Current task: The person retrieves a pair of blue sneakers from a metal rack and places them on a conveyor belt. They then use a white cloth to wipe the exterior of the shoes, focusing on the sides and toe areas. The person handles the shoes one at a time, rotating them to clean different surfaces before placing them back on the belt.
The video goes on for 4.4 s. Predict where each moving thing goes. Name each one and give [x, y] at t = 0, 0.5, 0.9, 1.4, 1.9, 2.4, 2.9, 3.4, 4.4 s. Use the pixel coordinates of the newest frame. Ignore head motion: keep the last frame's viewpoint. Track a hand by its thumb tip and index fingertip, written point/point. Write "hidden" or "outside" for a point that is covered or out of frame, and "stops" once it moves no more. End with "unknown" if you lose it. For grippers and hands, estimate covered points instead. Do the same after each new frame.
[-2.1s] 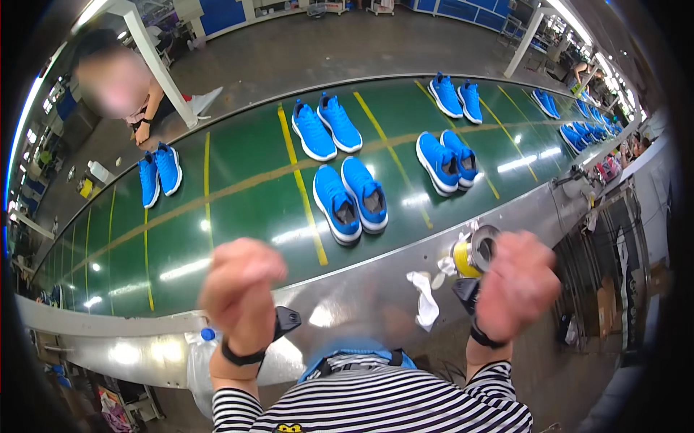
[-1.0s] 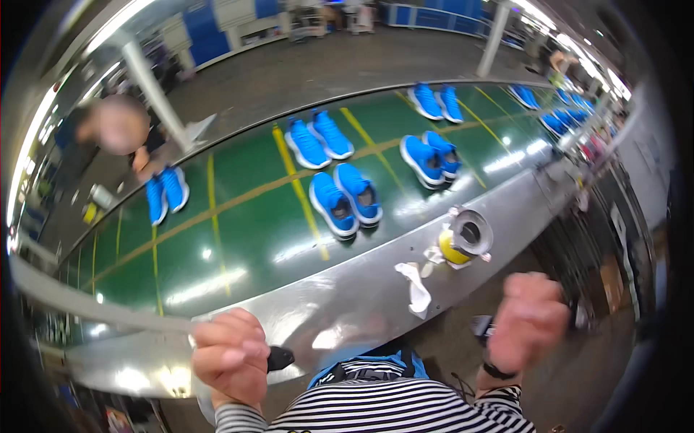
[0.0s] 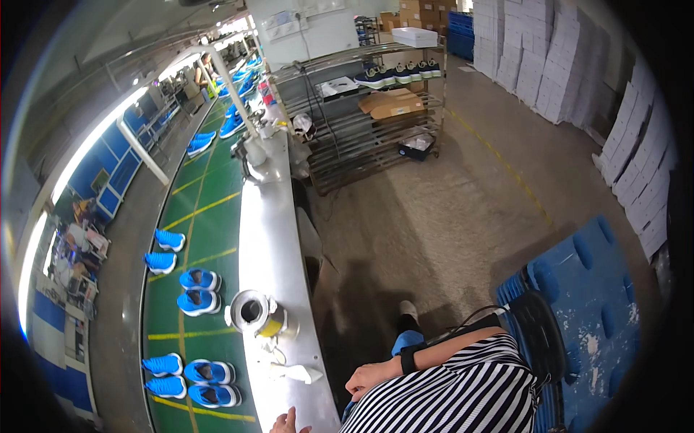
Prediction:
left hand: [313, 427]/[292, 405] [383, 286]/[374, 258] [409, 237]/[406, 225] [358, 280]/[352, 282] [395, 179]/[390, 182] [423, 188]/[420, 194] [449, 148]/[447, 153] [459, 105]/[457, 109] [409, 50]/[407, 51]
right hand: [354, 399]/[359, 394] [392, 281]/[394, 282] [433, 241]/[435, 248] [440, 182]/[447, 188] [470, 161]/[472, 167] [481, 102]/[482, 105] [486, 86]/[488, 89] [515, 107]/[517, 111] [456, 64]/[458, 66]

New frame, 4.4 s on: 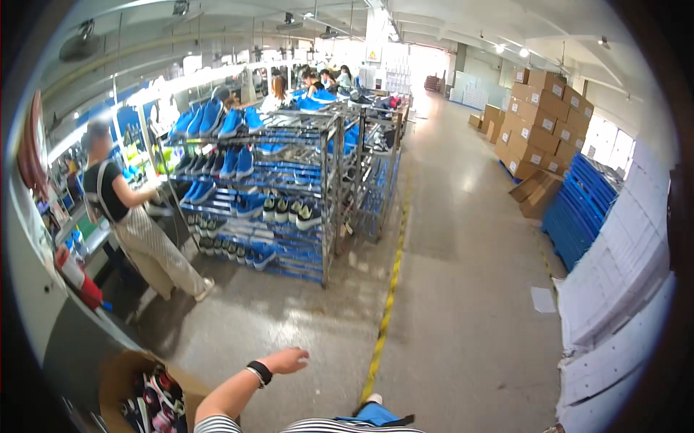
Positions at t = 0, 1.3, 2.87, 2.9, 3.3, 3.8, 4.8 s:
pair of bright blue sneakers: hidden [316, 97] [312, 74] [311, 73] [349, 116] [340, 322] outside
pair of navy sneakers with lime lining: hidden [310, 92] [295, 71] [299, 71] [415, 132] [433, 314] hidden
left hand: [303, 366]/[304, 358] [301, 99]/[298, 95] [305, 48]/[290, 53] [308, 47]/[293, 53] [396, 138]/[397, 144] [435, 329]/[445, 334] unknown
right hand: outside [315, 89]/[312, 86] [314, 55]/[311, 60] [316, 52]/[313, 59] [345, 85]/[341, 92] [305, 306]/[318, 305] unknown

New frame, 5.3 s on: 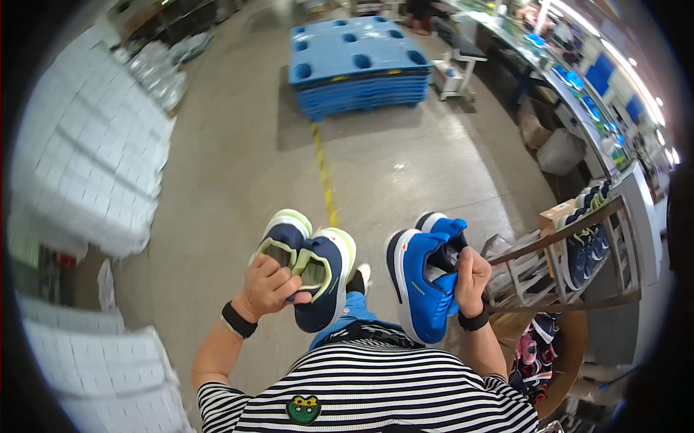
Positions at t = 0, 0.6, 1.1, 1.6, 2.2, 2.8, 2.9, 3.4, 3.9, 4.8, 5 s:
pair of bright blue sneakers: [425, 278] [505, 109] [523, 63] [530, 46] [525, 32] [522, 32] [520, 31] [514, 36] stops
pair of navy sneakers with lime lining: [306, 268] [457, 73] [485, 35] [500, 26] [503, 23] [501, 27] stops
left hand: [314, 298]/[297, 284] [455, 73]/[449, 67] [482, 31]/[478, 30] [500, 26]/[497, 23] [504, 22]/[502, 20] [503, 29]/[502, 26] [502, 29]/[501, 27] [501, 29]/[505, 28] [513, 41]/[521, 45] stops
right hand: [466, 249]/[461, 272] [525, 112]/[522, 123] [538, 68]/[537, 74] [541, 50]/[540, 54] [535, 35]/[533, 38] [530, 37]/[528, 38] [528, 36]/[526, 37] [521, 41]/[523, 43] [512, 41]/[511, 47] [522, 49]/[523, 50] [521, 48]/[523, 48]

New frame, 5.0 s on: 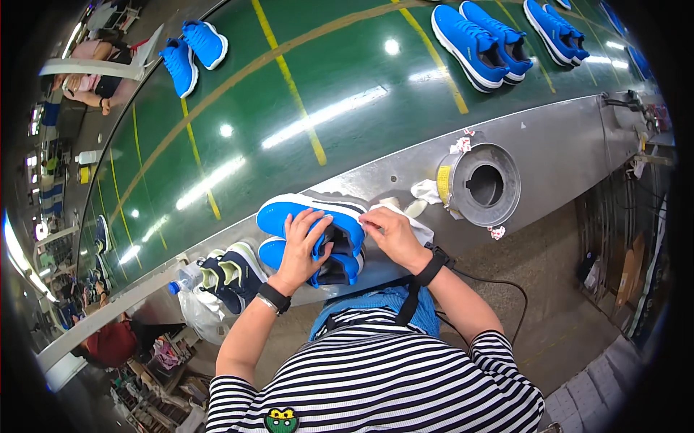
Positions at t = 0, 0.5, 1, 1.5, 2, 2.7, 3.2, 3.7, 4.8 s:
white wiping cloth: [414, 225] [414, 225] [414, 225] [398, 221] [377, 275] [241, 298] [220, 272] [209, 256] [390, 206]
clear plastic bottle with blue cap: [188, 278] [188, 278] [188, 278] [188, 278] [188, 278] [188, 278] [188, 267] [167, 263] [183, 264]
left hand: [328, 246]/[332, 218] [329, 246]/[333, 219] [330, 244]/[333, 216] [331, 244]/[333, 215] [355, 275]/[354, 250] [212, 299]/[198, 297] [202, 268]/[175, 258] [180, 269]/[178, 255] [202, 288]/[189, 284]
right hand: [367, 227]/[361, 218] [366, 220]/[365, 218] [399, 177]/[400, 174] [406, 220]/[408, 215] [367, 267]/[367, 261] [239, 294]/[233, 288] [220, 279]/[212, 269] [210, 263]/[203, 252] [394, 212]/[387, 201]

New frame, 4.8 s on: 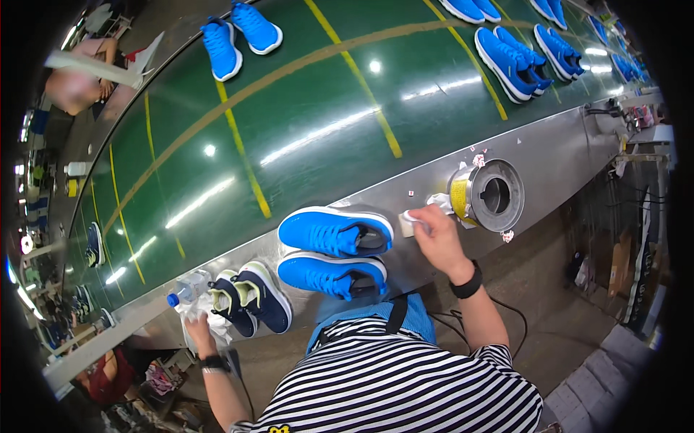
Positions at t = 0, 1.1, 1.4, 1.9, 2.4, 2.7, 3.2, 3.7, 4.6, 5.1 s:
white wiping cloth: [410, 219] [388, 229] [390, 230] [388, 229] [377, 226] [374, 226] [377, 229] [371, 227] [388, 233] [381, 232]
left hand: [205, 313]/[189, 309] [368, 266]/[380, 237] [372, 266]/[381, 238] [373, 263]/[382, 240] stops
right hand: [416, 224]/[409, 214] [383, 230]/[382, 224] [384, 233]/[384, 228] [382, 231]/[382, 226] [370, 227]/[371, 221] [367, 228]/[369, 221] [372, 231]/[373, 225] [364, 230]/[367, 225] [380, 237]/[384, 234] [376, 234]/[379, 232]

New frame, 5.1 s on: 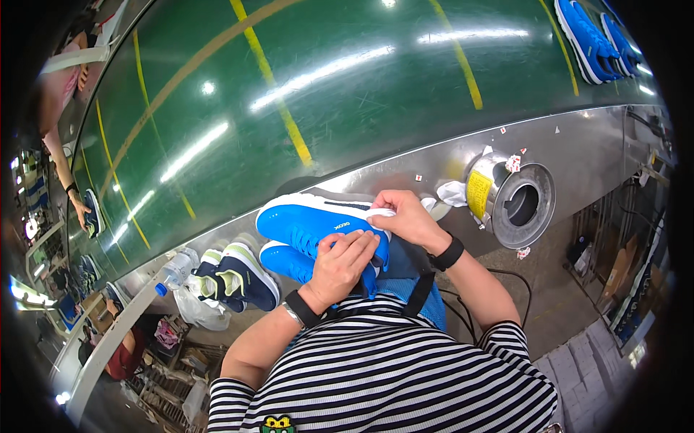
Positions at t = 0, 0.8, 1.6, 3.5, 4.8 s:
white wiping cloth: [381, 214] [384, 224] [375, 219] [374, 218] [421, 219]
right hand: [374, 221]/[378, 217] [379, 223]/[377, 215] [370, 219]/[368, 211] [377, 220]/[367, 217] [422, 230]/[419, 207]

